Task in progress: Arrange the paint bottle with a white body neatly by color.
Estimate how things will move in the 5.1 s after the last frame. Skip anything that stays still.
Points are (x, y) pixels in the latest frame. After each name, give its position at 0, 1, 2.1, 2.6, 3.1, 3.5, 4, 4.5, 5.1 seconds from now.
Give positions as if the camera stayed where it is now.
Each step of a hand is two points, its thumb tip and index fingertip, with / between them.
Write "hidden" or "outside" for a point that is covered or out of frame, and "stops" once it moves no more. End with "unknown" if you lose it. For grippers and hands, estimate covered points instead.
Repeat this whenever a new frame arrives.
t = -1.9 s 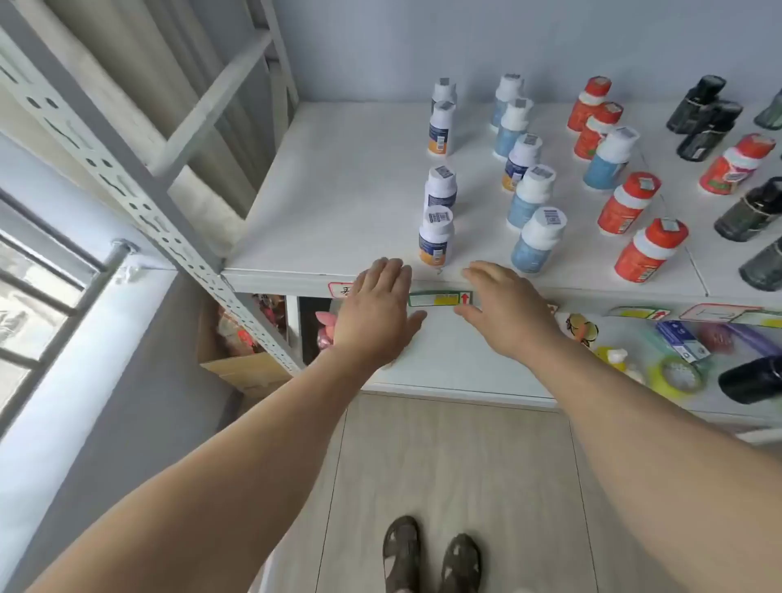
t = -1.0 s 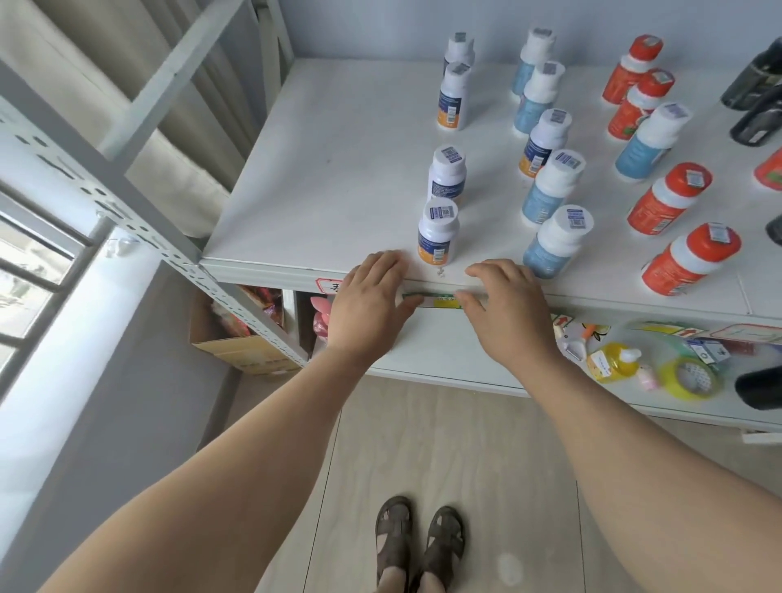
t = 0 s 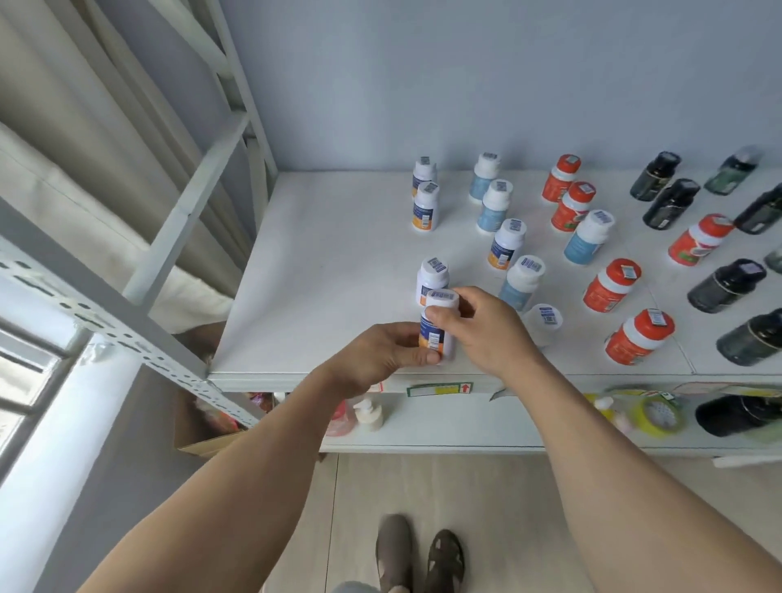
white bottle with navy and orange label: (437, 323) (435, 334) (437, 341) stops
white bottle with navy and orange label: (431, 279) (431, 279) (434, 258) (431, 255) (432, 280) stops
white bottle with navy and orange label: (425, 207) (425, 207) (425, 207) (425, 207) (425, 207) (425, 207) (425, 206) (423, 193) (425, 188)
left hand: (439, 359)/(445, 343) (411, 350)/(408, 316) (433, 290)/(439, 277) (428, 284)/(435, 274) (420, 290)/(415, 264) (409, 272)/(406, 246) (408, 228)/(397, 207) (421, 205)/(423, 194) (419, 197)/(424, 197)
right hand: (431, 308)/(436, 301) (431, 343)/(432, 309) (424, 247)/(431, 236) (423, 238)/(429, 232) (428, 280)/(431, 259) (429, 248)/(440, 228) (420, 206)/(426, 181) (418, 184)/(420, 170) (416, 166)/(425, 168)

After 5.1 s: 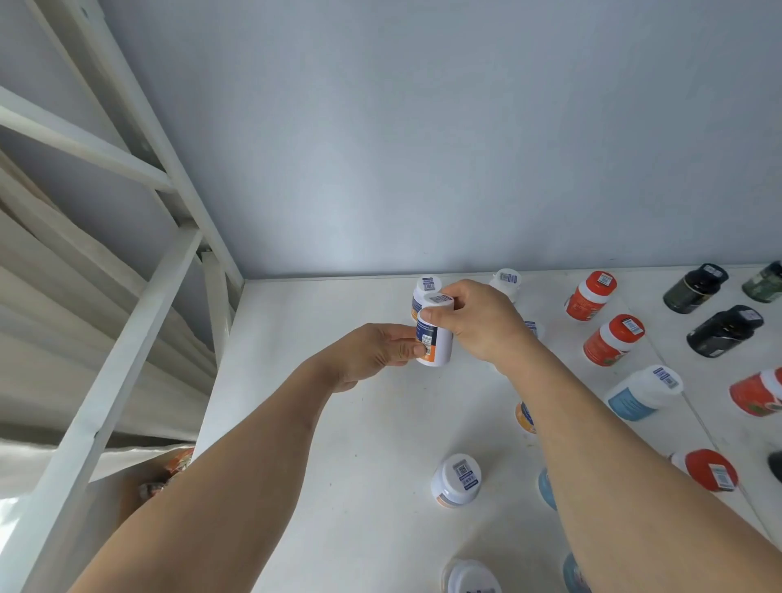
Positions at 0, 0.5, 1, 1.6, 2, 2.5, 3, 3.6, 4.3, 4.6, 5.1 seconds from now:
white bottle with navy and orange label: (434, 330) (437, 339) (434, 351) stops
left hand: (428, 351)/(431, 338) (431, 361)/(428, 338) (411, 355)/(404, 324) (414, 324)/(403, 297) (426, 303)/(431, 292) (426, 304)/(432, 296) (408, 314)/(402, 287) (415, 296)/(409, 289) (478, 466)/(455, 461) outside outside
right hand: (422, 309)/(432, 304) (432, 331)/(434, 315) (431, 333)/(434, 301) (424, 292)/(424, 271) (425, 256)/(432, 261) (431, 253)/(447, 269) (423, 294)/(422, 272) (436, 291)/(432, 291) (532, 444)/(523, 420) outside/(663, 553) outside

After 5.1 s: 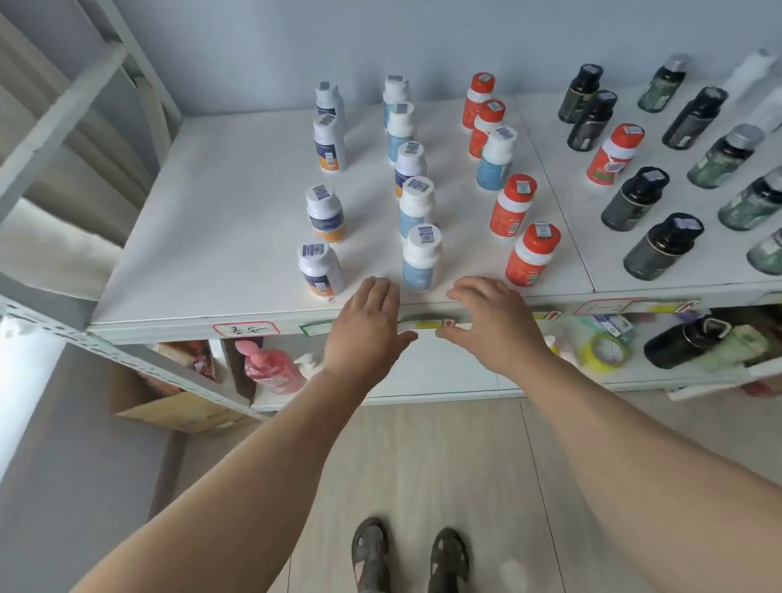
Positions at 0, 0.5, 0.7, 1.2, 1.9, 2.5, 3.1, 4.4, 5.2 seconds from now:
white bottle with light blue label: (415, 205) (415, 205) (415, 205) (415, 205) (415, 205) (415, 205) (415, 205) (424, 181) (422, 206)
left hand: (408, 341)/(389, 298) (390, 327)/(390, 299) (388, 326)/(389, 299) (419, 298)/(395, 261) (420, 278)/(426, 265) (426, 280)/(419, 255) (406, 254)/(398, 225) (423, 194)/(430, 187) (402, 201)/(405, 173)
right hand: (438, 332)/(449, 297) (451, 317)/(454, 297) (452, 317)/(455, 296) (425, 256)/(441, 214) (402, 228)/(413, 221) (415, 246)/(420, 224) (419, 226)/(428, 201) (415, 142)/(421, 132) (418, 199)/(417, 170)

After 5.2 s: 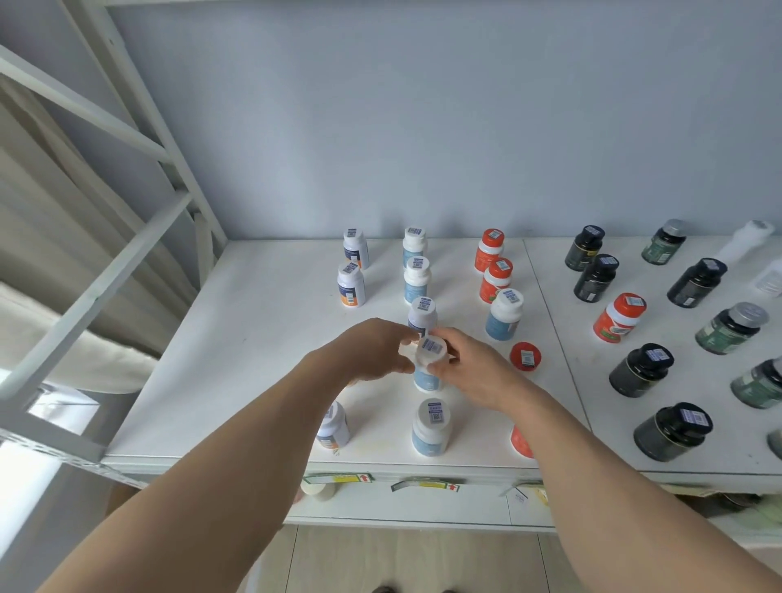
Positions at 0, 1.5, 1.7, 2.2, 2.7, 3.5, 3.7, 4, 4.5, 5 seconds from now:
white bottle with navy and orange label: (422, 315) (419, 298) (419, 301) (420, 311) (421, 315) (421, 318) (413, 315) (390, 312) (355, 318) (345, 314)
white bottle with light blue label: (430, 363) (435, 380) stops
left hand: (411, 362)/(416, 331) (409, 329)/(421, 318) (411, 331)/(422, 321) (407, 326)/(414, 307) (401, 323)/(403, 299) (398, 324)/(401, 300) (389, 318)/(391, 295) (362, 316)/(366, 295) (324, 314)/(335, 293) (320, 308)/(331, 290)
right hand: (426, 364)/(427, 332) (413, 273)/(418, 265) (413, 277)/(417, 268) (418, 298)/(419, 276) (419, 308)/(420, 284) (420, 313)/(420, 289) (411, 308)/(409, 286) (387, 306)/(385, 285) (347, 312)/(346, 292) (331, 316)/(336, 289)

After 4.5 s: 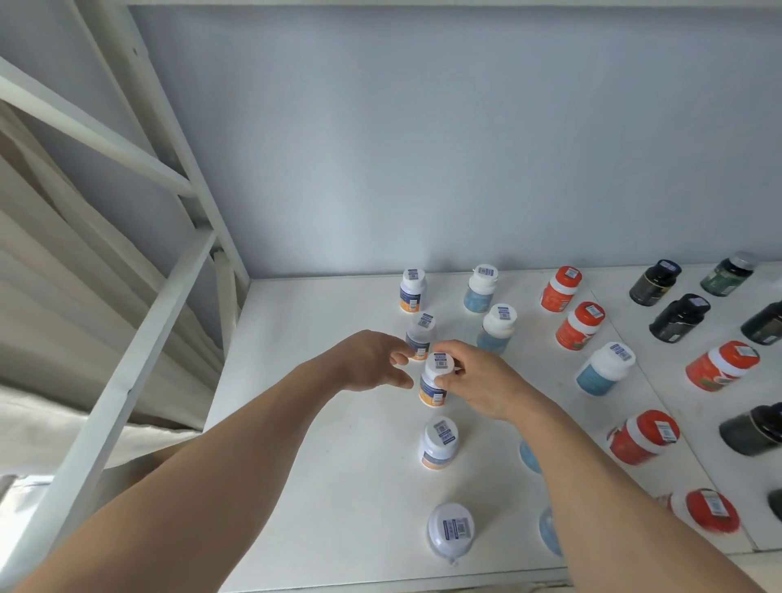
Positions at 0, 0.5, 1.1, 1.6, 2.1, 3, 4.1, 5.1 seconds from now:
white bottle with light blue label: (496, 328) (496, 328) (497, 328) (509, 311) (506, 315) (504, 333) stops
white bottle with light blue label: (481, 287) (481, 287) (481, 287) (481, 287) (481, 287) (481, 287) (498, 267) (488, 286)
left hand: (410, 382)/(411, 351) (407, 376)/(409, 348) (491, 330)/(476, 286) (516, 332)/(500, 324) (510, 331)/(500, 322) (483, 317)/(471, 290) (499, 281)/(500, 271) (473, 293)/(469, 276)
right hand: (438, 378)/(429, 351) (424, 387)/(418, 349) (498, 327)/(496, 292) (510, 302)/(509, 289) (505, 293)/(506, 290) (509, 298)/(512, 275) (495, 244)/(498, 251) (491, 280)/(489, 254)

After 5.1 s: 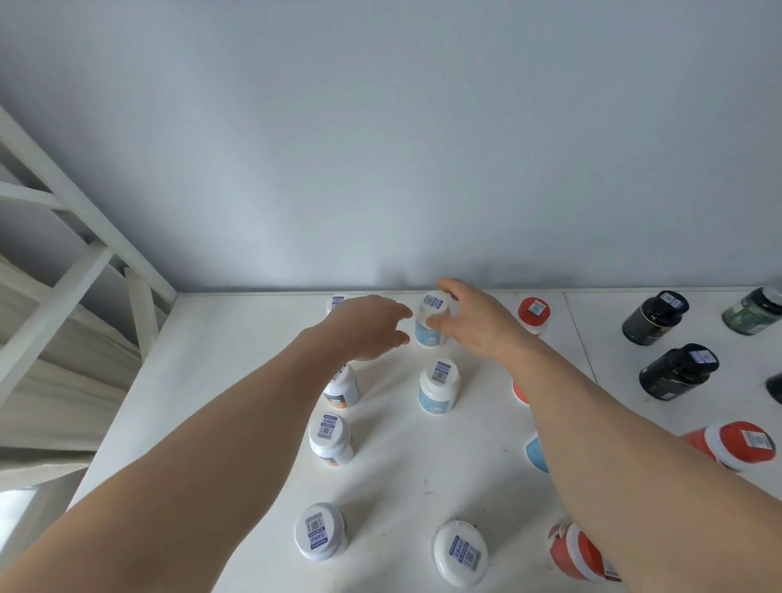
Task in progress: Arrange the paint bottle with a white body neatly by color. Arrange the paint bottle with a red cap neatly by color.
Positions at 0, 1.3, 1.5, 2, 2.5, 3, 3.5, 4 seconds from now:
left hand: (407, 330)/(410, 305) outside outside outside outside outside outside outside
right hand: (431, 315)/(437, 278) outside outside outside outside outside outside outside

